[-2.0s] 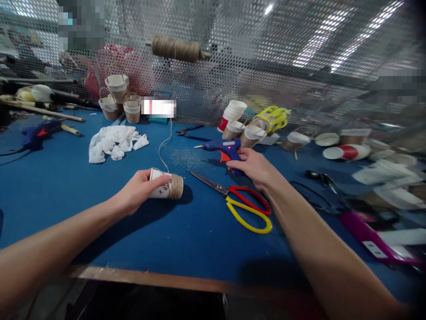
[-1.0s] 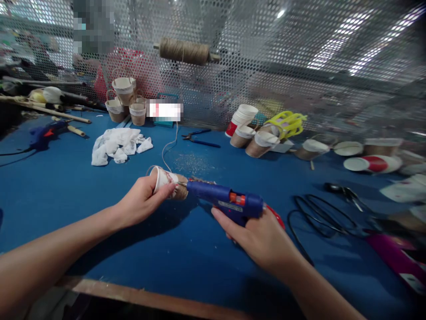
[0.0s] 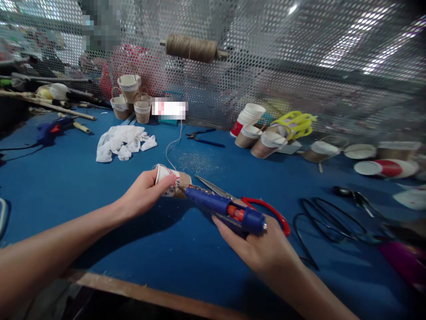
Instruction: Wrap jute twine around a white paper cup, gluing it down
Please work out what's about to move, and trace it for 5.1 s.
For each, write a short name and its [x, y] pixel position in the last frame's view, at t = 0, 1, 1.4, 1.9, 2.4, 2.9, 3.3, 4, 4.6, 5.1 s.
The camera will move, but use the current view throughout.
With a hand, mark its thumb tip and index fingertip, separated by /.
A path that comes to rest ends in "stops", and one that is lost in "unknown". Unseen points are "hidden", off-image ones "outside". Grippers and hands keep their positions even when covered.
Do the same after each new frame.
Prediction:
white paper cup partly wrapped in twine: [173, 182] [172, 184] [174, 181] [176, 185] [177, 185] [180, 190] [178, 186] [175, 182] [178, 187] [180, 193]
blue hot glue gun: [225, 211] [226, 213] [227, 214] [241, 206] [245, 209] [247, 204] [248, 210] [249, 207] [250, 205] [245, 163]
left hand: [177, 174]/[180, 185] [177, 173]/[180, 182] [178, 175]/[182, 184] [179, 191]/[183, 194] [178, 194]/[182, 199] [179, 204]/[187, 205] [178, 196]/[183, 201] [177, 187]/[177, 195] [178, 199]/[180, 205] [179, 199]/[172, 210]
right hand: [216, 218]/[214, 216] [216, 220]/[217, 222] [219, 222]/[221, 223] [230, 208]/[222, 212] [231, 214]/[226, 217] [232, 209]/[223, 218] [237, 223]/[228, 222] unknown

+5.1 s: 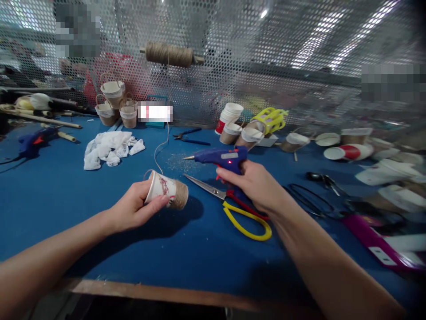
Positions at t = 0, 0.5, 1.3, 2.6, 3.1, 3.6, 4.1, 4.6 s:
white paper cup partly wrapped in twine: [167, 191] [171, 198] [173, 207] [174, 211] [164, 184] [161, 180] [160, 182] [168, 175]
blue hot glue gun: [225, 158] [207, 160] hidden [209, 162] stops
strand of jute twine: [155, 155] [155, 155] [186, 158] [182, 170] [164, 158] [160, 153] stops
left hand: [166, 197]/[161, 207] [170, 209]/[167, 218] [174, 204]/[177, 210] [176, 211]/[180, 217] [160, 169]/[168, 174] [158, 174]/[167, 167] [154, 165]/[167, 169] [166, 184]/[169, 176]
right hand: [216, 168]/[221, 176] [199, 159]/[206, 170] [189, 159]/[197, 167] [181, 173]/[188, 180] [178, 174]/[180, 176] [176, 183]/[174, 170] [176, 182]/[174, 169] [176, 184]/[183, 164]

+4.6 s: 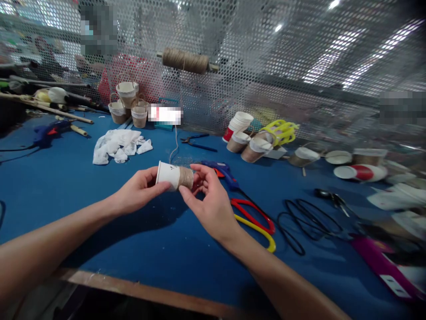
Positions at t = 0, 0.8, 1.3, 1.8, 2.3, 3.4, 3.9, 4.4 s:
white paper cup partly wrapped in twine: [175, 177] [179, 180] [171, 182] [176, 190] [170, 196] [171, 188] stops
blue hot glue gun: [220, 169] [220, 169] [220, 169] [220, 169] [220, 169] [232, 196] [227, 200] [228, 201]
left hand: [173, 185]/[176, 178] [174, 193]/[180, 182] [174, 183]/[174, 180] [182, 189]/[183, 189] [177, 187]/[174, 196] [172, 191]/[170, 198] [175, 194]/[172, 198] [172, 189]/[171, 195]
right hand: [182, 187]/[190, 167] [196, 179]/[198, 171] [207, 180]/[208, 175] [190, 188]/[189, 180] [204, 181]/[205, 179] [213, 207]/[214, 209] [209, 212]/[214, 217] [210, 213]/[210, 216]

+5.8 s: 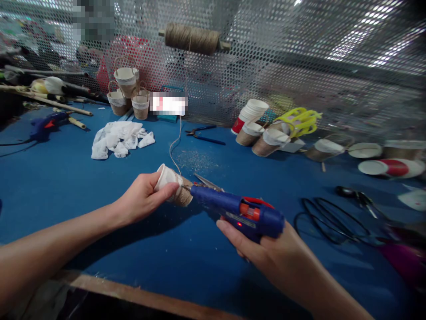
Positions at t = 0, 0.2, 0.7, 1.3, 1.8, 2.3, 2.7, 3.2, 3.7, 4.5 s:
blue hot glue gun: [240, 212] [239, 214] [239, 214] [232, 221] [228, 226] [231, 225] [242, 220] [246, 216] [248, 215] [233, 229]
right hand: [220, 221]/[222, 207] [223, 222]/[221, 221] [219, 221]/[216, 220] [215, 223]/[220, 232] [214, 232]/[215, 234] [216, 229]/[216, 227] [221, 226]/[227, 233] [227, 225]/[223, 217] [225, 217]/[223, 216] [214, 232]/[217, 234]

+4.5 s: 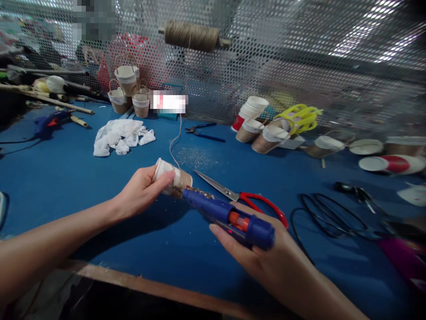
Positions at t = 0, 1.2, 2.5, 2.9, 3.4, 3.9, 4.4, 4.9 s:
white paper cup partly wrapped in twine: [172, 178] [176, 185] [191, 204] [186, 199] [181, 202] [184, 208] stops
blue hot glue gun: [230, 220] [245, 202] [230, 158] stops
strand of jute twine: [170, 147] [170, 147] [178, 155] [210, 142] [222, 140] [213, 146] [204, 156] [193, 165]
left hand: [175, 172]/[179, 182] [174, 188]/[173, 197] [186, 227]/[191, 223] [181, 202]/[180, 210] [185, 191]/[186, 202] [184, 202]/[179, 218] [180, 208]/[169, 222] [180, 212]/[165, 226]
right hand: [212, 224]/[215, 225] [222, 208]/[220, 211] [182, 159]/[170, 180] [205, 154]/[207, 160] [217, 148]/[216, 155] [204, 156]/[207, 164] [196, 163]/[198, 172] [184, 176]/[188, 183]

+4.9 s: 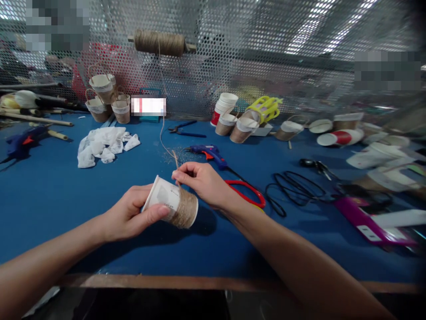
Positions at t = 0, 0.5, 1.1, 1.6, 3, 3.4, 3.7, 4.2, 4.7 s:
white paper cup partly wrapped in twine: [172, 203] [164, 186] [163, 173] [161, 182] [168, 184] [165, 181] [164, 183] [163, 183] [162, 179]
blue hot glue gun: [212, 153] [212, 153] [212, 153] [212, 153] [212, 153] [212, 153] [212, 153] [209, 139] [221, 176]
strand of jute twine: [176, 163] [171, 158] [164, 150] stops
left hand: [168, 206]/[157, 222] [160, 174]/[165, 183] [161, 181]/[168, 174] [165, 184]/[166, 177] [168, 182]/[176, 178] [170, 192]/[172, 177] [172, 194]/[170, 182] [170, 197]/[171, 184] [165, 195]/[175, 188]
right hand: [170, 174]/[175, 180] [171, 172]/[175, 179] [176, 170]/[183, 176] [178, 189]/[185, 194] [181, 183]/[186, 171] [186, 178]/[186, 176] [219, 145]/[221, 148] [209, 153]/[211, 149] [206, 192]/[204, 192]

